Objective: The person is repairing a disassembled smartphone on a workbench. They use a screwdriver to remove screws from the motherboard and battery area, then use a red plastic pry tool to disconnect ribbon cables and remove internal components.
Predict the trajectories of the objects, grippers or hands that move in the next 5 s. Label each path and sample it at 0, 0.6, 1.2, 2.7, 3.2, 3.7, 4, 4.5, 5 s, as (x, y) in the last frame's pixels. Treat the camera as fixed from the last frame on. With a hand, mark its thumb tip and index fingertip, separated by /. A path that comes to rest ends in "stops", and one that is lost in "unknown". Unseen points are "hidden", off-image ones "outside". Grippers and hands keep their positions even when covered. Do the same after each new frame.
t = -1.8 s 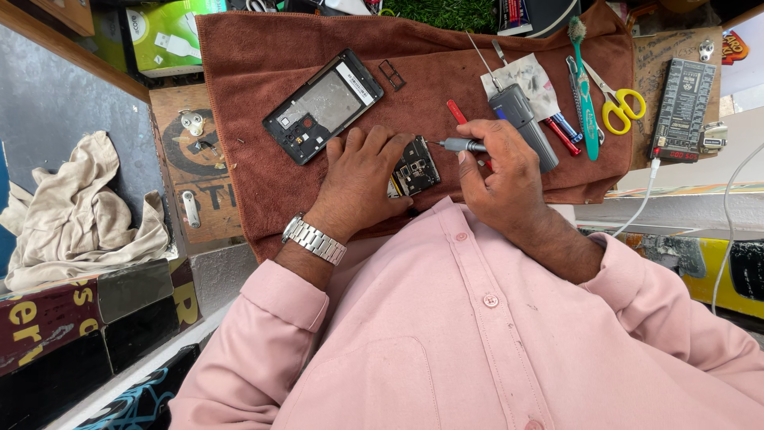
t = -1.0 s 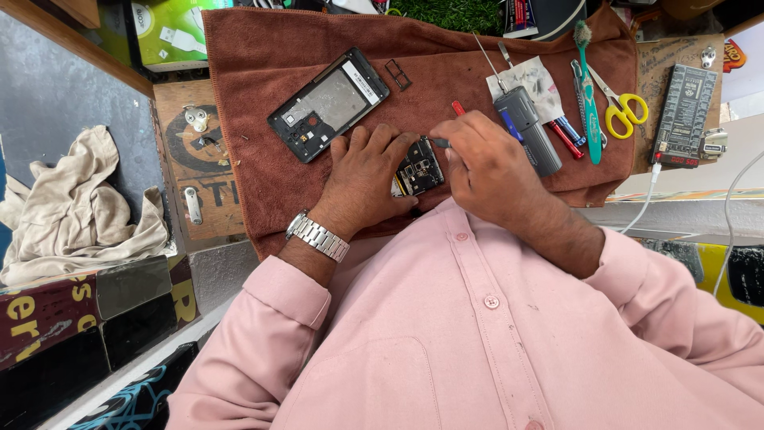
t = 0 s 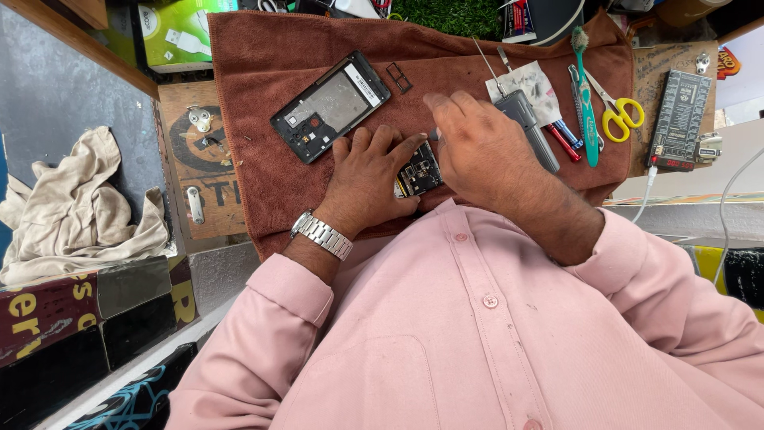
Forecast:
right hand: (441, 132)/(433, 101) (441, 130)/(435, 99) (436, 126)/(440, 112) (436, 127)/(444, 119) (439, 128)/(433, 104) (433, 129)/(441, 120) (435, 126)/(436, 113) (430, 137)/(428, 117) (433, 139)/(425, 114)

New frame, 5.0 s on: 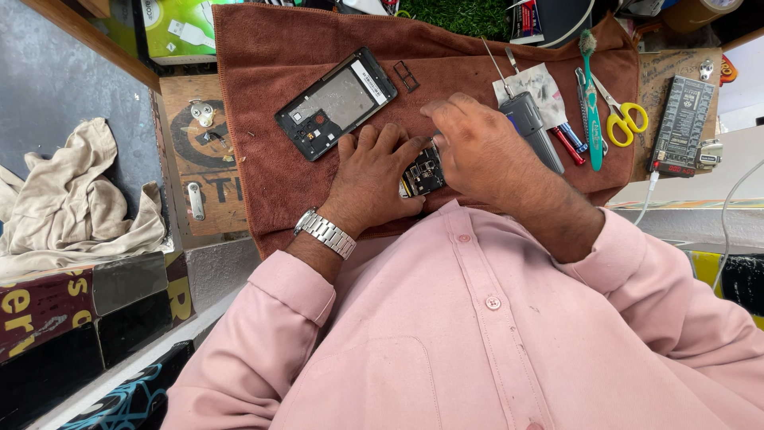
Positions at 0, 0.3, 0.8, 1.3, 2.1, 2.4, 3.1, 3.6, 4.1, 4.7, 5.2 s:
grey precision screwdriver: (436, 137) (437, 136) (440, 132) (453, 127) (423, 145) (416, 149) (401, 158) (485, 169) (482, 173) (456, 184) (463, 184)
left hand: (417, 207)/(424, 143) (417, 207)/(425, 141) (417, 208)/(424, 142) (406, 213)/(389, 141) (403, 212)/(394, 143) stops
right hand: (438, 140)/(430, 114) (436, 142)/(429, 117) (435, 136)/(437, 119) (440, 131)/(440, 111) (418, 154)/(408, 133) (412, 178)/(380, 163) (403, 160)/(395, 145) (474, 173)/(479, 153) (467, 180)/(471, 160) (450, 193)/(455, 177) (454, 191)/(462, 179)

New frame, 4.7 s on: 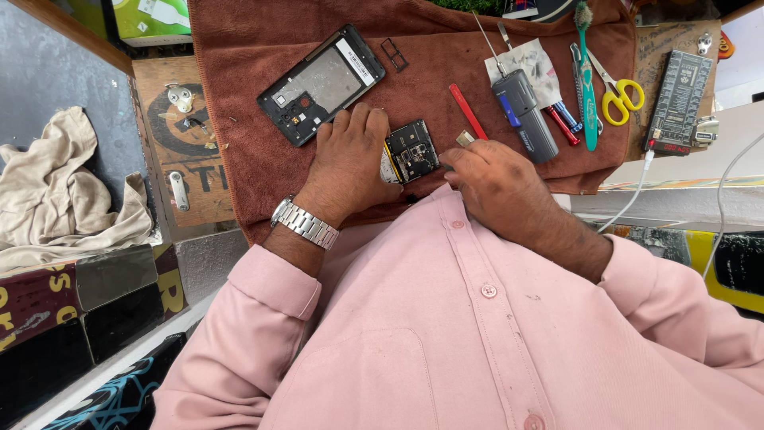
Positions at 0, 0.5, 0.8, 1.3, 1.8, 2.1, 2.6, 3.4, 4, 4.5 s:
opened smartphone body with battery: (389, 160) (389, 159) (389, 159) (389, 159) (391, 157) (422, 131) (418, 131) (399, 142) (397, 151) (398, 155)
grey precision screwdriver: (450, 167) (457, 168) (455, 168) (458, 164) (461, 161) (509, 144) (507, 333) (480, 365) (512, 119) (505, 120)
left hand: (393, 196)/(383, 120) (393, 195)/(383, 121) (393, 195)/(383, 119) (394, 195)/(383, 116) (395, 188)/(384, 119) (451, 141)/(414, 77) (402, 152)/(448, 127) (416, 171)/(385, 118) (418, 146)/(409, 113) (414, 133)/(416, 123)
right hand: (445, 178)/(449, 161) (449, 175)/(457, 163) (450, 175)/(453, 166) (441, 180)/(447, 174) (455, 167)/(467, 160) (498, 145)/(509, 137) (530, 316)/(538, 301) (509, 358)/(525, 346) (507, 127)/(537, 91) (498, 123)/(514, 106)

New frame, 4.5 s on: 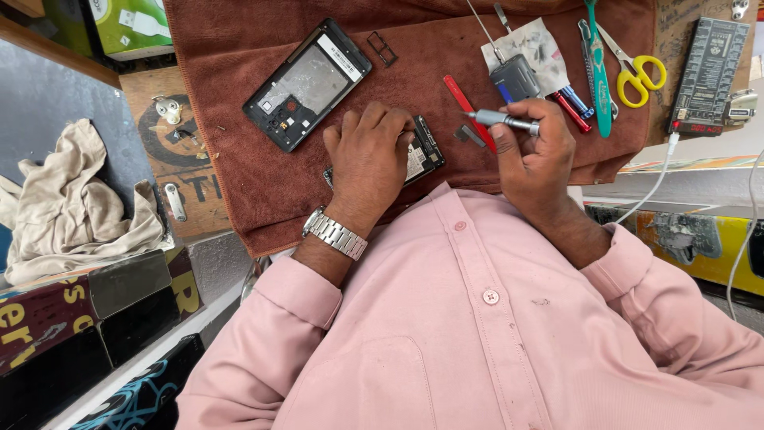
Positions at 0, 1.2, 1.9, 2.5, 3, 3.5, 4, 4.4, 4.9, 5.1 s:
small L-shaped metal bracket: (469, 134) (459, 132) (423, 115) (416, 123) (411, 123) (411, 120) (411, 121) stops
left hand: (407, 138)/(409, 128) (402, 141)/(409, 130) (405, 154)/(389, 126) (406, 159)/(398, 131) stops
right hand: (495, 125)/(511, 106) (463, 146)/(461, 122) (425, 123)/(418, 101) (418, 125)/(412, 117) (416, 126)/(403, 118) (418, 119)/(411, 115) (418, 119)/(411, 115) (417, 121)/(411, 118) stops

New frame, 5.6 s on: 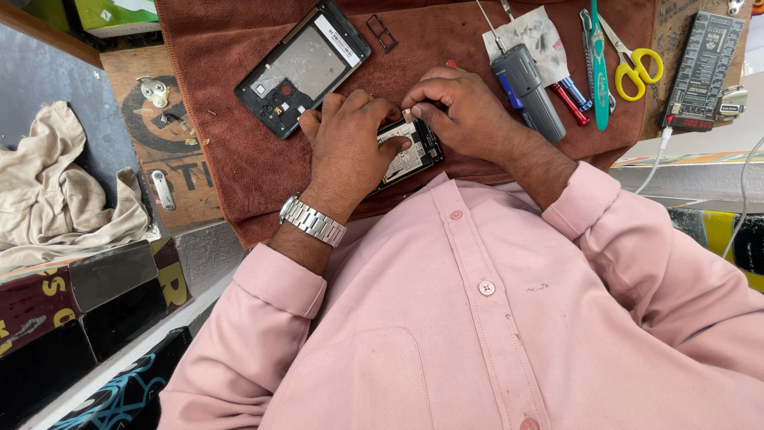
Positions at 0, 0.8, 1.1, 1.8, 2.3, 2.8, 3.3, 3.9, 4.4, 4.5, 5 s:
small L-shaped metal bracket: (408, 115) (422, 103) (423, 111) (421, 115) (420, 117) (421, 115) (428, 110) (428, 107) (425, 110) (424, 112) (419, 115)
left hand: (408, 149)/(394, 124) (404, 148)/(408, 119) (409, 144)/(411, 125) (413, 133)/(404, 118) (413, 131)/(405, 116) (416, 132)/(405, 121) (414, 125)/(410, 117) (407, 123)/(402, 114) (392, 127)/(387, 109) (395, 115)/(386, 109) (393, 97)/(386, 106)
right hand: (412, 111)/(408, 112) (428, 105)/(424, 95) (428, 115)/(426, 103) (427, 119)/(426, 113) (425, 120)/(426, 117) (425, 121)/(424, 116) (431, 113)/(431, 109) (434, 112)/(433, 105) (431, 114)/(428, 107) (428, 115)/(426, 109) (425, 119)/(421, 110)

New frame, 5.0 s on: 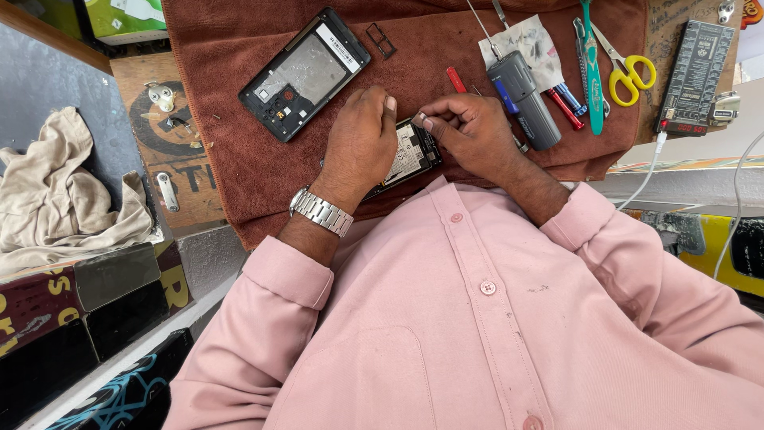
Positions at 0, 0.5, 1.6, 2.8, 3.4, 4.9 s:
small L-shaped metal bracket: (419, 119) (416, 119) (414, 119) (425, 109) (451, 104) (450, 107)
left hand: (394, 102)/(386, 111) (393, 97)/(382, 105) (405, 112)/(390, 121) (421, 130)/(402, 112) (400, 92)/(388, 107) (405, 117)/(397, 114)
right hand: (425, 123)/(421, 115) (421, 122)/(418, 115) (419, 122)/(418, 117) (431, 110)/(429, 104) (469, 100)/(463, 91) (531, 140)/(544, 133)

